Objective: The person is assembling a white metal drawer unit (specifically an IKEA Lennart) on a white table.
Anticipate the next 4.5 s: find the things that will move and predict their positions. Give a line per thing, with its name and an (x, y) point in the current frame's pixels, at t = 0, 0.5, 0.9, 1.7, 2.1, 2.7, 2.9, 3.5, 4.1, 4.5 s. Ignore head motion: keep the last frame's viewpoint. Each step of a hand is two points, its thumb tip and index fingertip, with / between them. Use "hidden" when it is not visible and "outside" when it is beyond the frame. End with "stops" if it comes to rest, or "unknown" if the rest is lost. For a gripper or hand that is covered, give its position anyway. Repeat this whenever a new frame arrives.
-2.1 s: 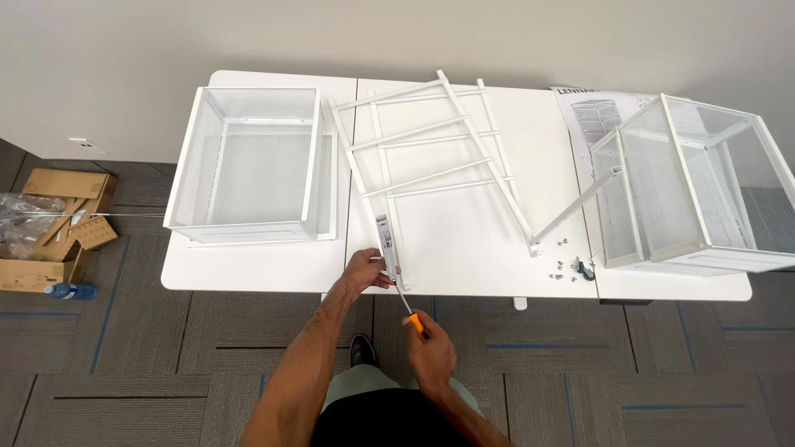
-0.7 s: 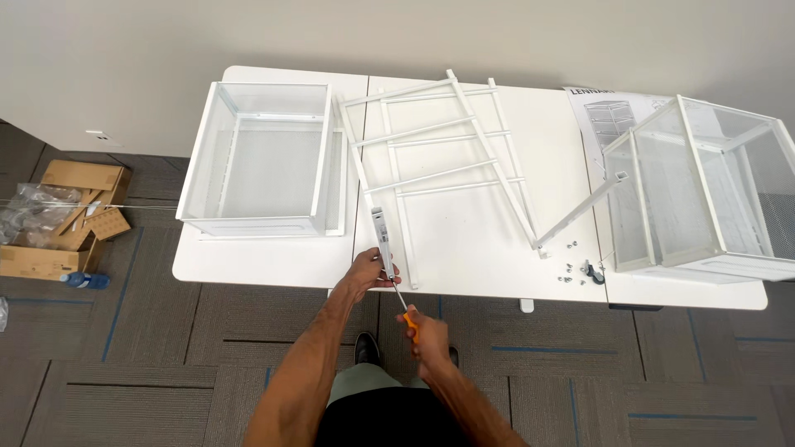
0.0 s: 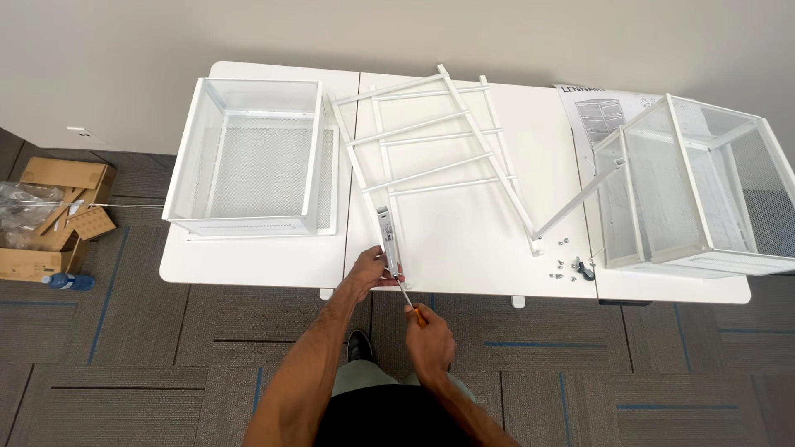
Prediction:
orange-handled screwdriver: (414, 310) (402, 315) (410, 312) (401, 311) (404, 308) (406, 314) (408, 314) (429, 305) (410, 312) (413, 307)
white ladder frame with two upright crossbars: (429, 149) (429, 151) (432, 151) (434, 152) (433, 154) (441, 159) (449, 165) (452, 153) (451, 165) (457, 155)
left hand: (388, 256)/(395, 258) (384, 254)/(393, 257) (385, 253)/(394, 257) (386, 247)/(393, 254) (387, 250)/(395, 255) (391, 249)/(396, 253) (395, 249)/(391, 248) (398, 248)/(409, 255) (396, 256)/(401, 256) (402, 248)/(406, 248)
right hand: (410, 308)/(407, 309) (405, 302)/(395, 313) (406, 316)/(408, 309) (404, 301)/(391, 313) (404, 302)/(395, 315) (408, 302)/(400, 312) (411, 302)/(402, 313) (422, 301)/(423, 298) (414, 300)/(401, 306) (417, 295)/(401, 302)

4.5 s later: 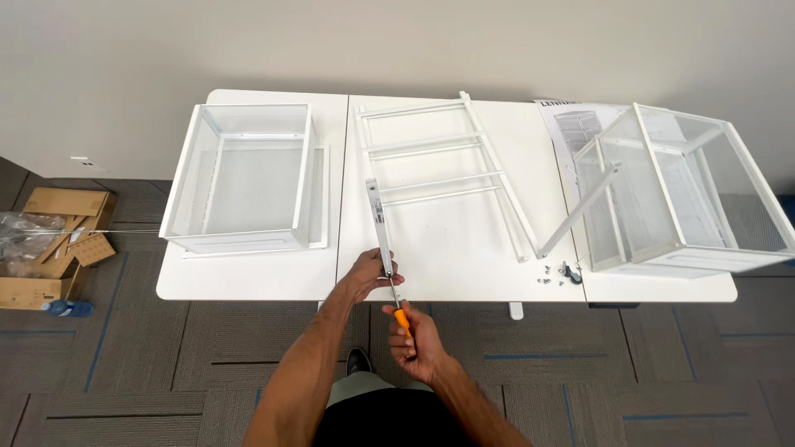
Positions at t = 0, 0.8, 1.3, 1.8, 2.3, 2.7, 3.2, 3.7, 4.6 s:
orange-handled screwdriver: (400, 314) (581, 237) (629, 243) (614, 247) (619, 238) (617, 251) (623, 243) (625, 252) (442, 305)
white ladder frame with two upright crossbars: (437, 168) (440, 177) (479, 172) (487, 173) (483, 171) (479, 171) stops
left hand: (389, 259)/(393, 259) (386, 261)/(392, 266) (415, 245)/(420, 248) (419, 257)/(417, 228) (447, 257)/(439, 259) (440, 261)/(432, 259) (447, 270)/(438, 263) (450, 256)/(433, 264) (441, 259)/(431, 262)
right hand: (403, 303)/(388, 310) (573, 224)/(565, 221) (622, 227)/(614, 231) (607, 232)/(598, 238) (614, 224)/(605, 221) (607, 243)/(615, 235) (612, 234)/(620, 229) (614, 248)/(626, 238) (442, 307)/(438, 306)

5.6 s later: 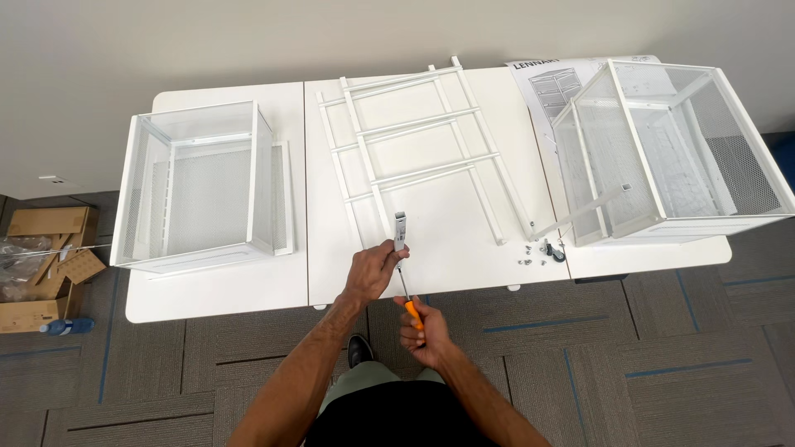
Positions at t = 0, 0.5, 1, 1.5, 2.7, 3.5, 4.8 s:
orange-handled screwdriver: (410, 304) (408, 301) (407, 296) (410, 300) (595, 243) (596, 243) (571, 254)
white ladder frame with two upright crossbars: (434, 159) (433, 161) (430, 154) (433, 159) (431, 157) (452, 166) (442, 173)
left hand: (408, 249)/(396, 257) (402, 250)/(396, 258) (399, 242)/(396, 252) (399, 250)/(399, 258) (405, 260)/(403, 256) (391, 257)/(392, 251) (353, 265)/(353, 252)
right hand: (412, 297)/(396, 300) (408, 298)/(404, 309) (405, 297)/(405, 302) (412, 298)/(405, 299) (566, 229)/(593, 229) (569, 239)/(577, 232) (545, 248)/(553, 241)

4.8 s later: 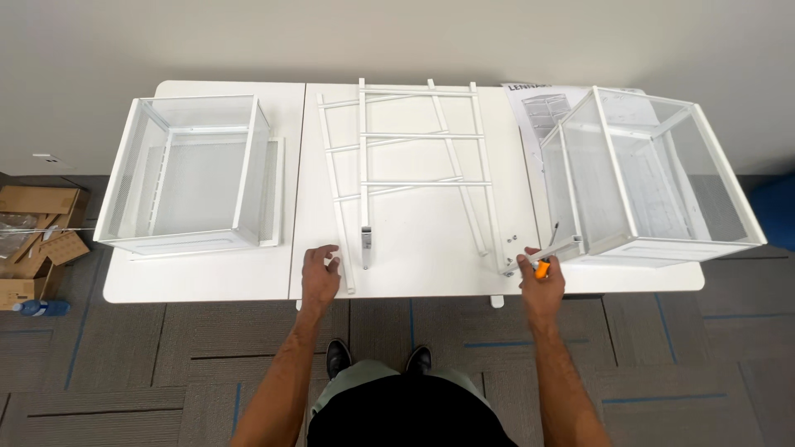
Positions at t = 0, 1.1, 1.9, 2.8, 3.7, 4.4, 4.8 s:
orange-handled screwdriver: (544, 264) (535, 248) (517, 247) (514, 253) (487, 330) (480, 404) (479, 446)
white ladder frame with two upright crossbars: (426, 176) (419, 168) (412, 163) (410, 170) (404, 181) stops
white ladder side frame: (399, 185) (399, 185) (360, 209) (355, 253) (389, 330) (378, 383) (374, 414)
left hand: (334, 260)/(336, 248) (341, 257)/(330, 248) (291, 275)/(298, 276) (280, 328)/(295, 337) (311, 421)/(323, 430) outside outside
right hand: (520, 257)/(528, 251) (518, 239)/(517, 241) (504, 236)/(504, 238) (497, 240)/(507, 237) (471, 325)/(470, 334) (460, 400)/(461, 395) (461, 442)/(462, 434)

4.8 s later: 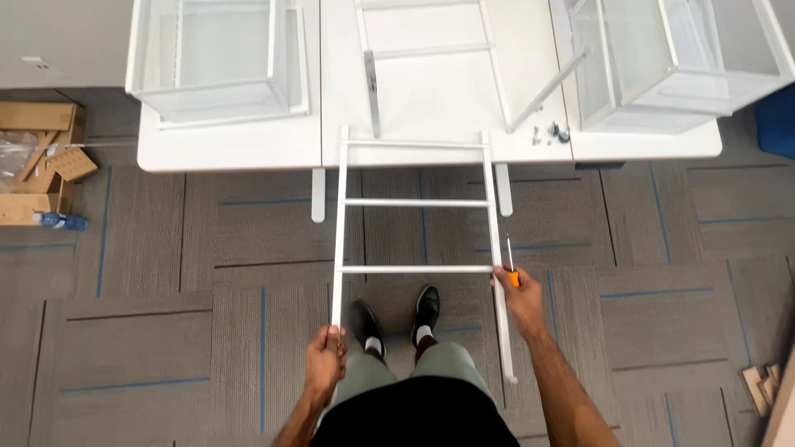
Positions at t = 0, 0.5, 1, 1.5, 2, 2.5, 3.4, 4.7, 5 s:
orange-handled screwdriver: (513, 274) (530, 284) (574, 319) (600, 321) (621, 262) (596, 235) (620, 284) outside (778, 144)
white ladder side frame: (416, 252) (435, 271) (473, 293) (483, 284) (497, 213) (507, 189) (539, 231) (584, 148) outside
left hand: (333, 326)/(346, 336) (360, 347)/(371, 355) (397, 344)/(406, 345) (398, 338)/(412, 341) (418, 322)/(435, 321) (475, 347)/(498, 342) (594, 369)/(600, 348) (446, 271)/(463, 268) (411, 120)/(429, 116)
right hand: (497, 271)/(496, 270) (512, 288)/(516, 277) (555, 318)/(555, 305) (582, 319)/(581, 303) (595, 264)/(607, 240) (578, 237)/(583, 218) (604, 279)/(587, 272) outside/(747, 196) (751, 135)/(727, 137)

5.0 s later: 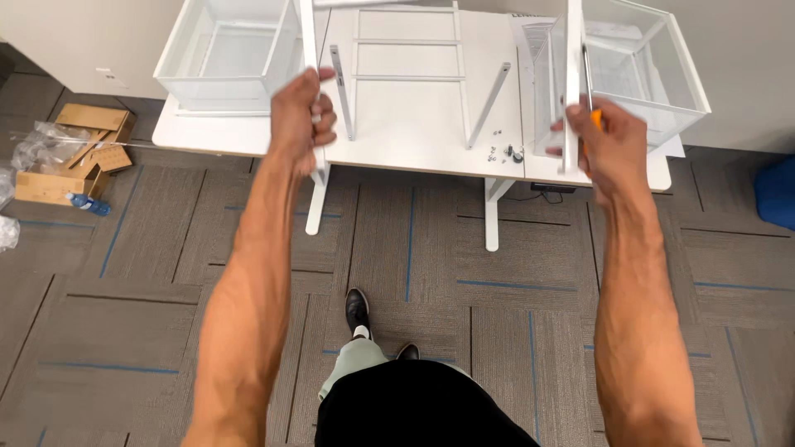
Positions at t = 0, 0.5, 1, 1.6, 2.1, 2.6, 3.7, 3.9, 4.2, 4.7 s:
orange-handled screwdriver: (595, 114) (541, 17) (535, 13) (520, 25) (517, 34) (515, 37) (517, 59) (515, 54) stops
white ladder side frame: (441, 10) outside outside outside outside outside stops
left hand: (312, 71)/(334, 77) outside outside outside outside/(352, 3) (344, 4)/(354, 14) (341, 2)/(343, 17) (342, 1)/(349, 18) (346, 13)/(353, 26) (346, 20)/(351, 33)
right hand: (569, 104)/(565, 113) (523, 10)/(520, 29) (520, 7)/(517, 20) (507, 16)/(506, 28) (504, 25)/(502, 36) (499, 32)/(499, 42) (504, 38)/(502, 50) (506, 38)/(503, 54) (501, 41)/(499, 51) (501, 44)/(501, 53)

